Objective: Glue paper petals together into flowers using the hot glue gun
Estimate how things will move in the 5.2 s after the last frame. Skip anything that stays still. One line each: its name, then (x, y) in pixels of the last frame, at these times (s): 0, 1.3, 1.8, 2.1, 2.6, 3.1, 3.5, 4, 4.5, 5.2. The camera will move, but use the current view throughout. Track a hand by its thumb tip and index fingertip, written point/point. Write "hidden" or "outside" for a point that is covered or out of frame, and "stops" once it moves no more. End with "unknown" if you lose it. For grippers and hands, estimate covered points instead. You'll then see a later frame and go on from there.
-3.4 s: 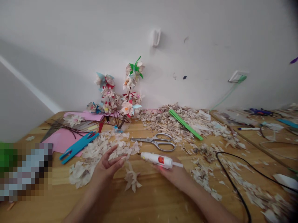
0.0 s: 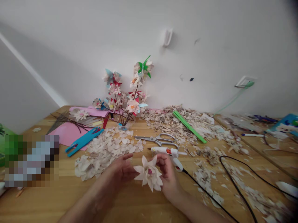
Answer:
white paper flower with pink center: (149, 173) (146, 171) (145, 170) (140, 175) (136, 176) (137, 178) stops
small white paper petal: hidden hidden hidden hidden hidden hidden hidden hidden (112, 151) (141, 166)
right hand: (150, 171)/(155, 160) (147, 174)/(147, 157) (149, 168)/(151, 157) (146, 173)/(142, 161) (150, 177)/(140, 154) (163, 182)/(145, 157) (188, 154)/(188, 143) (208, 144)/(217, 133) (203, 143)/(211, 136) (140, 170)/(150, 156)

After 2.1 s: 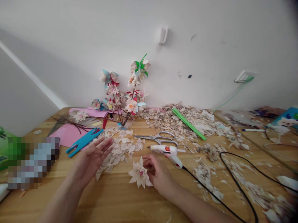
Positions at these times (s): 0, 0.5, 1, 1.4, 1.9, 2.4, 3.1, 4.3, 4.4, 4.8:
small white paper petal: hidden hidden hidden hidden hidden (111, 151) (140, 164) (140, 167) (140, 167) (141, 170)
left hand: (104, 149)/(106, 136) (95, 141)/(94, 134) (97, 143)/(95, 134) (109, 152)/(110, 141) (102, 164)/(110, 155) (114, 148)/(107, 142) (138, 160)/(128, 153) (138, 163)/(131, 159) stops
right hand: (145, 171)/(141, 159) (150, 175)/(139, 153) (162, 179)/(144, 155) (185, 151)/(185, 140) (206, 140)/(214, 129) (201, 140)/(208, 132) (138, 168)/(148, 154) (141, 169)/(148, 158) stops

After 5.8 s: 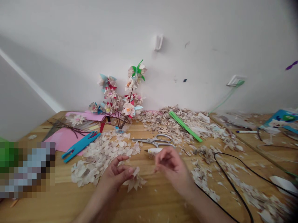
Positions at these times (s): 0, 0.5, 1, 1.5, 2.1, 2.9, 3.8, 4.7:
white hot glue gun: (157, 151) (164, 154) (171, 158) (166, 168) stops
small white paper petal: (136, 171) (131, 162) stops
left hand: (134, 167)/(127, 158) (128, 160)/(122, 153) (129, 159)/(123, 148) stops
right hand: (157, 164)/(164, 160) (173, 163)/(172, 147) (162, 164)/(161, 160) (158, 176)/(158, 177) (157, 178)/(158, 180) (158, 176)/(157, 178) (158, 176)/(156, 177) (159, 175)/(156, 171)

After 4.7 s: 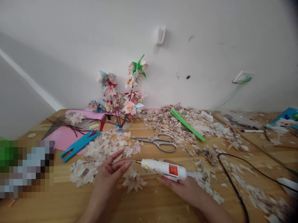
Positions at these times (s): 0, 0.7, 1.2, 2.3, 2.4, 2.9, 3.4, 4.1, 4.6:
white hot glue gun: (168, 169) (168, 169) (167, 154) stops
white paper flower with pink center: (134, 180) (134, 180) (134, 180) (131, 174) (133, 171) (138, 177) (140, 178) (137, 187) (137, 192)
small white paper petal: (132, 162) (131, 162) (126, 157) (119, 155) (119, 155) (121, 154) (135, 166) hidden hidden
left hand: (129, 160)/(123, 149) (128, 159)/(122, 149) (124, 155)/(118, 146) (115, 151)/(110, 141) (115, 151)/(111, 141) (116, 153)/(111, 140) (122, 175)/(133, 163) (125, 181)/(144, 171) (124, 184)/(147, 175)
right hand: (160, 177)/(157, 172) (159, 178)/(156, 173) (163, 160)/(162, 156) (137, 174)/(133, 156) (135, 173)/(137, 154) (135, 180)/(145, 158) (146, 172)/(138, 163) (147, 180)/(137, 154) (146, 181)/(137, 154)

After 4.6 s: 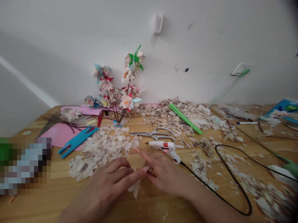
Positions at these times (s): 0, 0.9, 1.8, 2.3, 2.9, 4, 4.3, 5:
white paper flower with pink center: (136, 184) (136, 177) (137, 186) (137, 187) (138, 185) (138, 176) (137, 166) (139, 159)
left hand: (123, 177)/(146, 168) (118, 181)/(126, 151) (131, 168)/(123, 145) (131, 169)/(121, 146) (124, 157)/(121, 143) (122, 152)/(129, 147) (120, 151)/(131, 150) (110, 147)/(115, 143)
right hand: (145, 174)/(135, 148) (145, 171)/(136, 149) (140, 190)/(139, 176) (141, 192)/(142, 182) (140, 191)/(137, 181) (138, 182)/(136, 173) (137, 172)/(137, 164) (147, 159)/(142, 161)

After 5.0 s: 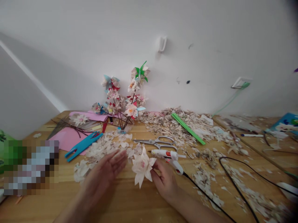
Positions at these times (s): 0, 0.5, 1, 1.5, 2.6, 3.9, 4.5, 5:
white paper flower with pink center: (143, 166) (131, 182) (130, 171) (132, 169) (131, 173) (128, 167) (127, 185) (127, 185)
left hand: (116, 152)/(120, 149) (103, 148)/(93, 145) (104, 149)/(92, 150) (99, 141)/(90, 152) unknown
right hand: (150, 167)/(146, 169) (141, 181)/(136, 182) (151, 185)/(136, 165) (142, 175)/(142, 165) (148, 161)/(145, 176) (192, 140)/(196, 149) (175, 148)/(179, 152) (174, 147)/(175, 148)

